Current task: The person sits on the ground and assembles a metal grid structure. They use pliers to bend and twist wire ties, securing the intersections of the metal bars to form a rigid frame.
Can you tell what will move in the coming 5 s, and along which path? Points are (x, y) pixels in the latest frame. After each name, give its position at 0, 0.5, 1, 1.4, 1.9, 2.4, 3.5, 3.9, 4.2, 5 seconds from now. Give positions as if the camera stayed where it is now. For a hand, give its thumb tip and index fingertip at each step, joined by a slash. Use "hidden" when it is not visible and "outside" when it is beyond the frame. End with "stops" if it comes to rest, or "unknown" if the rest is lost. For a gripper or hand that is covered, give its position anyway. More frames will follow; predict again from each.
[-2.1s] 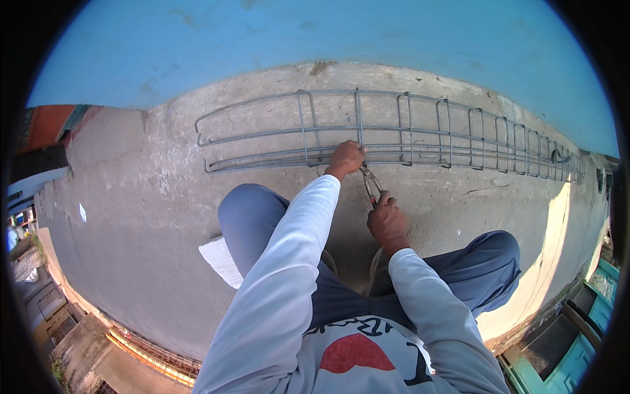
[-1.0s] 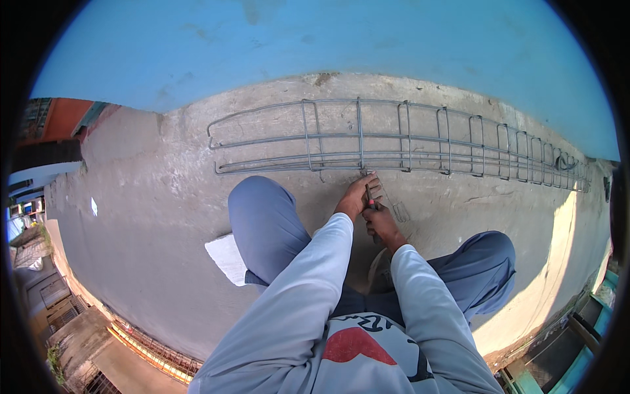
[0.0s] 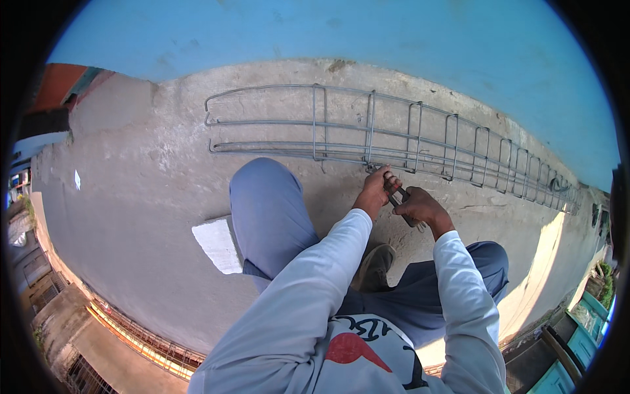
pliers with red and black handles: (396, 194) (406, 177) (398, 187) (391, 196) (389, 189) (378, 201) (393, 211) stops
thin bent tie wire: (396, 229) (404, 225) (411, 221) (388, 228) (393, 224) (397, 218) (378, 205) (390, 202) (385, 185) (368, 155)
left hand: (387, 164)/(386, 171) (393, 158)/(391, 163) (386, 160)/(389, 171) (389, 163)/(391, 170) (388, 161)/(390, 171) (374, 165)/(376, 178) (394, 163)/(397, 176) (401, 172)/(400, 186) (383, 159)/(387, 172) (363, 167)/(356, 196)
right hand: (398, 210)/(404, 204) (420, 182)/(419, 172) (404, 209)/(409, 204) (396, 220)/(398, 213) (397, 207)/(406, 205) (378, 212)/(375, 224) (408, 171)/(401, 168) (419, 148)/(409, 150) (403, 123)/(390, 126) (391, 86)/(380, 85)

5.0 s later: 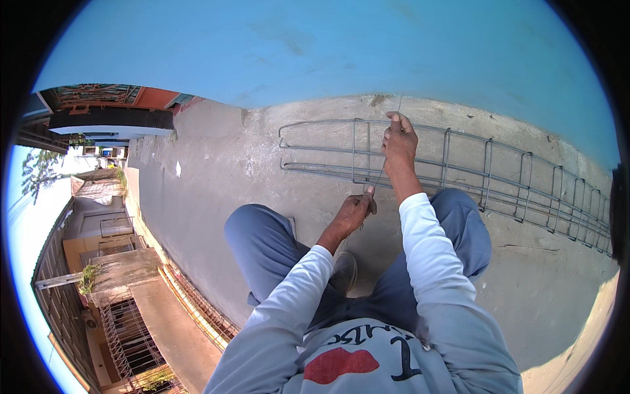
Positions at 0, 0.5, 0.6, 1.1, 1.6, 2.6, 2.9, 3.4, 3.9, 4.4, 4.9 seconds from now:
thin bent tie wire: (379, 177) (420, 193) (422, 193) (424, 197) (415, 190) (411, 171) (415, 170) (416, 168) (410, 163) (420, 167) (429, 151)
left hand: (375, 187)/(374, 213) (364, 155)/(353, 148) (363, 152)/(353, 145) (406, 122)/(402, 118) (416, 120)/(410, 122) (405, 114)/(408, 117) (397, 127)/(402, 127) (406, 133)/(410, 133) (403, 130)/(407, 127) (407, 127)/(409, 126) (409, 127)/(412, 127)
right hand: (397, 116)/(388, 116) (422, 153)/(418, 147) (422, 161)/(421, 155) (424, 155)/(421, 154) (417, 133)/(414, 134) (411, 128)/(418, 138) (411, 126)/(418, 137) (409, 124)/(419, 138) (405, 123)/(414, 137) (411, 129)/(418, 138) (420, 133)/(425, 139)

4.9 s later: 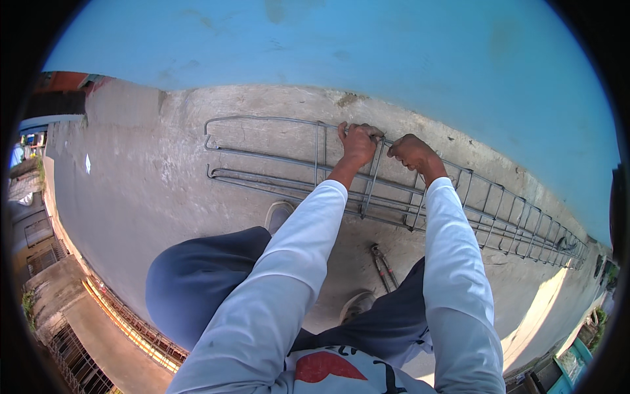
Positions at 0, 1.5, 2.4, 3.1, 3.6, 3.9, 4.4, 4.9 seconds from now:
pliers with red and black handles: (383, 267) (383, 267) (373, 271) (391, 202) (405, 194) (433, 190) (381, 188) (431, 143)
thin bent tie wire: (404, 175) (412, 139) (420, 137) (420, 137) (419, 131) (419, 134) (420, 143) (415, 135)
left hand: (376, 138)/(380, 137) (368, 138)/(356, 129) (367, 126)/(352, 110) (388, 129)/(370, 115) (384, 116)/(374, 110) (367, 126)/(363, 121) (368, 133)/(370, 132) (389, 130)/(384, 129)
right hand: (391, 148)/(394, 156) (354, 140)/(362, 134) (367, 271)/(372, 265) (376, 199)/(375, 200) (397, 200)/(396, 199) (432, 204)/(434, 200) (380, 198)/(379, 200) (437, 156)/(431, 146)

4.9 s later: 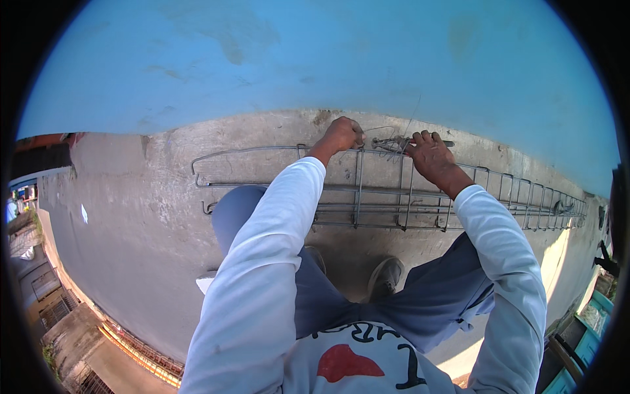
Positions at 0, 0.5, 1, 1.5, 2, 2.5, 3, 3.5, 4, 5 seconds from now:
pliers with red and black handles: (408, 144) (388, 130) (396, 141) (399, 142) (391, 140) (395, 149) (396, 148) (384, 136) (395, 144) (395, 145)
thin bent tie wire: (392, 137) (381, 137) (390, 105) (402, 106) (410, 136) (416, 167) (417, 170) (418, 173) (409, 123) (421, 134)
left hand: (366, 138)/(362, 138) (362, 137)/(357, 135) (403, 147)/(386, 115) (400, 148)/(400, 139) (401, 152)/(380, 138) (381, 136)/(403, 140) (380, 131)/(400, 146) (376, 129)/(393, 138) (375, 129)/(399, 127) (379, 130)/(396, 129)
right hand: (416, 155)/(409, 146) (405, 136)/(385, 127) (405, 147)/(414, 149) (410, 152)/(424, 142) (424, 137)/(431, 134) (422, 160)/(430, 162) (406, 153)/(424, 165) (414, 130)/(402, 116) (406, 149)/(433, 150) (413, 151)/(432, 158)

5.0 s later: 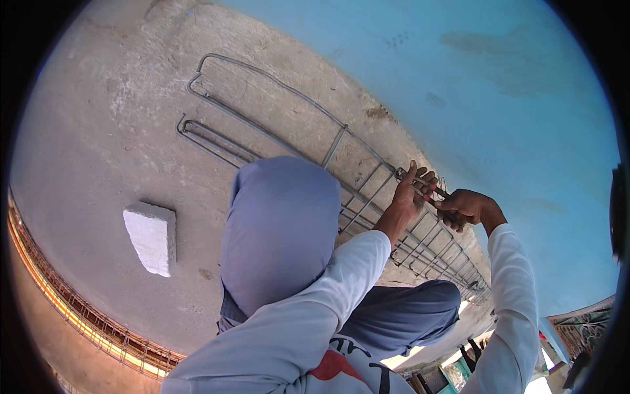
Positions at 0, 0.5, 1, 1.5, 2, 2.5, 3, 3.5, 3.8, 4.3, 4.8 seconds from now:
pliers with red and black handles: (429, 192) (429, 185) (427, 195) (426, 200) (425, 191) (425, 188) (423, 194) (434, 200) (424, 203) (425, 194) (438, 216)
thin bent tie wire: (438, 187) (427, 211) (437, 180) (419, 214) (411, 213) (411, 211) (416, 217) (404, 212) (395, 209) (377, 203) (433, 232)
left hand: (411, 160)/(423, 169) (411, 154)/(423, 165) (410, 163)/(414, 171) (403, 174)/(404, 185) (394, 178)/(397, 182) (395, 179)/(400, 182) (397, 173)/(409, 180) (397, 175)/(397, 181) (405, 173)/(402, 178) (408, 152)/(407, 157) (461, 195)/(458, 207)
right hand: (436, 204)/(444, 218) (443, 196)/(448, 187) (432, 203)/(441, 210) (436, 204)/(437, 220) (438, 208)/(433, 197) (440, 202)/(435, 189) (423, 203)/(437, 221) (439, 211)/(438, 220) (431, 215)/(429, 222) (428, 209)/(430, 206) (465, 212)/(454, 193)

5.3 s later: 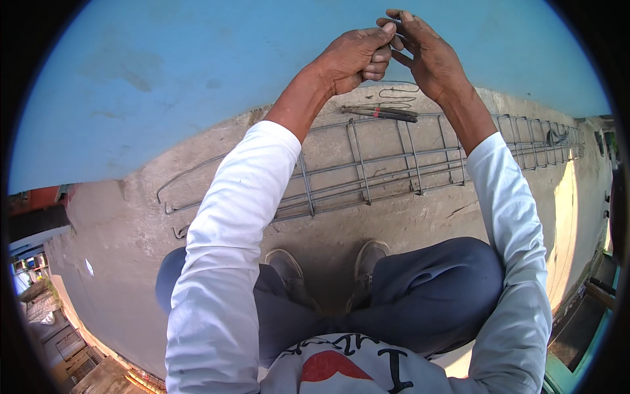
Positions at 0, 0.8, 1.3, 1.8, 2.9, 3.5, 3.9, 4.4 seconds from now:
thin bent tie wire: (396, 93) (372, 93) (413, 63) (381, 175) (374, 194) (335, 215) (323, 208) (315, 203)
left hand: (393, 27)/(400, 50) (393, 41)/(395, 52) (394, 114)/(380, 127) (345, 81)/(351, 86) (329, 74)/(330, 87) (293, 143)/(294, 143) (292, 148)/(293, 146) (308, 165)/(304, 162)
right hand: (409, 13)/(390, 14) outside outside (351, 90)/(352, 89) (347, 107)/(343, 117) (328, 188)/(323, 189) (315, 185)/(313, 184) (309, 183)/(309, 183)

